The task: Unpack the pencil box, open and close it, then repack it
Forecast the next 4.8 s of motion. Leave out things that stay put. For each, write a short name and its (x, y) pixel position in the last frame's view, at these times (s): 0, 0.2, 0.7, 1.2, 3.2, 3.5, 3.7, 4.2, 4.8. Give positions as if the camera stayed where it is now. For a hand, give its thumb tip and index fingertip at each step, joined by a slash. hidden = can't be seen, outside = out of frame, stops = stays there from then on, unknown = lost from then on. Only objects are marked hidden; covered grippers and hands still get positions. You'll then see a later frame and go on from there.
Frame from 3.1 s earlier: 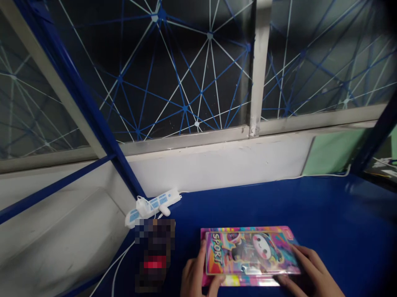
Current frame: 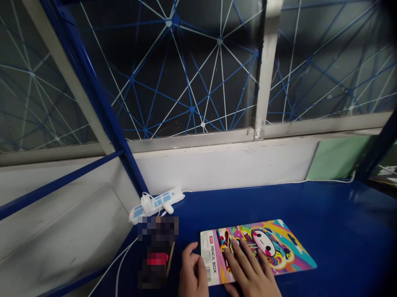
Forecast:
colorful cartoon pencil box: hidden hidden (240, 247) (240, 247) (232, 235) (234, 233) stops
printed cardboard backing card: (256, 251) (259, 251) (292, 247) (269, 229) hidden hidden outside (250, 296) (250, 296)
clear plastic blister tray: hidden (244, 255) (244, 247) (229, 230) (236, 234) (239, 233) (239, 237) (240, 236) (235, 236)
left hand: (199, 254)/(197, 245) (199, 254)/(195, 248) (205, 258)/(206, 244) (238, 247)/(224, 219) (204, 222)/(210, 220) (209, 228)/(215, 225) (212, 232)/(215, 226) (219, 242)/(224, 231) (217, 245)/(222, 232)
right hand: (227, 280)/(225, 250) (237, 276)/(231, 251) (280, 266)/(258, 243) (253, 243)/(240, 229) unknown

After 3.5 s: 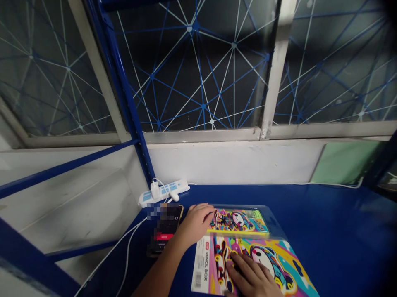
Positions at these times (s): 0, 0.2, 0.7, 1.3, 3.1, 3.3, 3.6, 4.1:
colorful cartoon pencil box: (236, 222) (235, 224) (236, 225) (237, 224) (244, 268) (249, 274) (256, 280) (261, 290)
printed cardboard backing card: hidden (253, 275) (249, 266) stops
left hand: (213, 215)/(218, 213) (215, 219)/(218, 214) (222, 227)/(226, 219) (219, 229)/(225, 219) unknown

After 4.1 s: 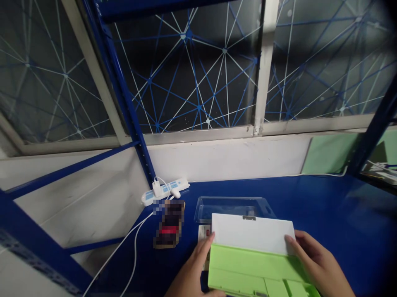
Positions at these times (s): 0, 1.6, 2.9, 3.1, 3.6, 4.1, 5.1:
colorful cartoon pencil box: (257, 266) (249, 246) (248, 249) (248, 249) (245, 249) (246, 249) (247, 245)
left hand: (226, 283)/(216, 234) (214, 264)/(195, 230) (216, 273)/(209, 236) (217, 278)/(209, 233) (217, 281)/(202, 225) (218, 279)/(203, 225) (216, 277)/(206, 224)
right hand: (288, 242)/(286, 236) (282, 255)/(283, 220) (277, 246)/(276, 230) (277, 246)/(275, 228) (237, 240)/(235, 232) (241, 235)/(237, 234) (238, 226)/(235, 233)

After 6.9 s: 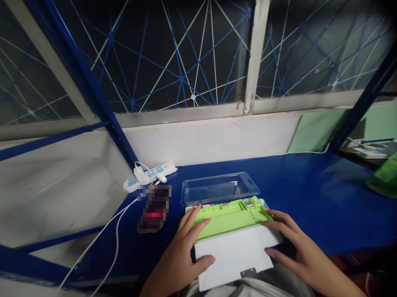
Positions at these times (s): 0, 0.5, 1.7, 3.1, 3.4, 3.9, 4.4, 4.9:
colorful cartoon pencil box: (231, 231) (231, 229) (233, 223) (229, 223) (230, 223) (234, 228) (233, 228) (230, 225)
left hand: (204, 255)/(211, 223) (207, 257)/(214, 229) (242, 227)/(234, 202) (196, 233)/(195, 223) (186, 235)/(183, 218) (185, 247)/(203, 225) (191, 238)/(189, 212) (194, 242)/(186, 211)
right hand: (272, 248)/(263, 225) (264, 259)/(258, 226) (260, 270)/(251, 221) (259, 230)/(259, 217) (264, 231)/(268, 221) (270, 239)/(262, 218) (269, 235)/(263, 221) (270, 229)/(270, 212)

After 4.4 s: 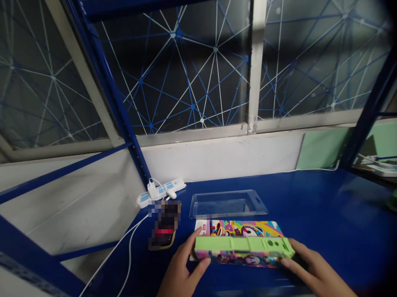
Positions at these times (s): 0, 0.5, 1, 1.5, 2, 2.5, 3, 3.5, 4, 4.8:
colorful cartoon pencil box: (243, 249) (240, 245) (241, 229) (227, 199) (224, 206) stops
printed cardboard backing card: (239, 239) (239, 239) (239, 239) (239, 239) (239, 239) (245, 244) (256, 245) (263, 255) (289, 229) (294, 210)
left hand: (202, 258)/(199, 230) (204, 262)/(196, 228) (202, 246)/(193, 216) (203, 207)/(200, 194) (203, 212)/(201, 201) (230, 215)/(231, 208) (239, 199)/(235, 191) (239, 204)/(236, 195) (239, 208)/(239, 199) (237, 222)/(237, 204)
right hand: (282, 259)/(275, 243) (282, 251)/(281, 232) (281, 243)/(275, 220) (249, 209)/(248, 189) (246, 214)/(245, 195) (239, 275)/(229, 233) (249, 243)/(248, 226) (249, 239)/(256, 236) (278, 208)/(290, 216) (278, 194)/(289, 201)

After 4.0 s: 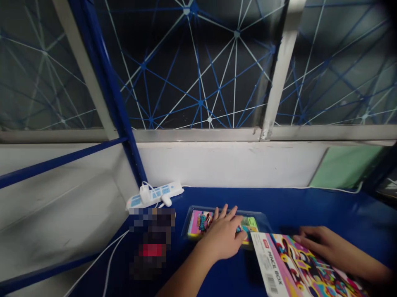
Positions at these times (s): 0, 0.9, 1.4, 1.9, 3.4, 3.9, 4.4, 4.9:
printed cardboard backing card: (307, 270) (313, 245) (302, 243) (290, 242) hidden hidden (238, 234) (243, 248)
left hand: (246, 233)/(245, 219) (240, 245)/(241, 222) (242, 244)/(242, 223) (235, 242)/(241, 219) unknown
right hand: (294, 239)/(308, 251) (291, 217)/(304, 228) unknown

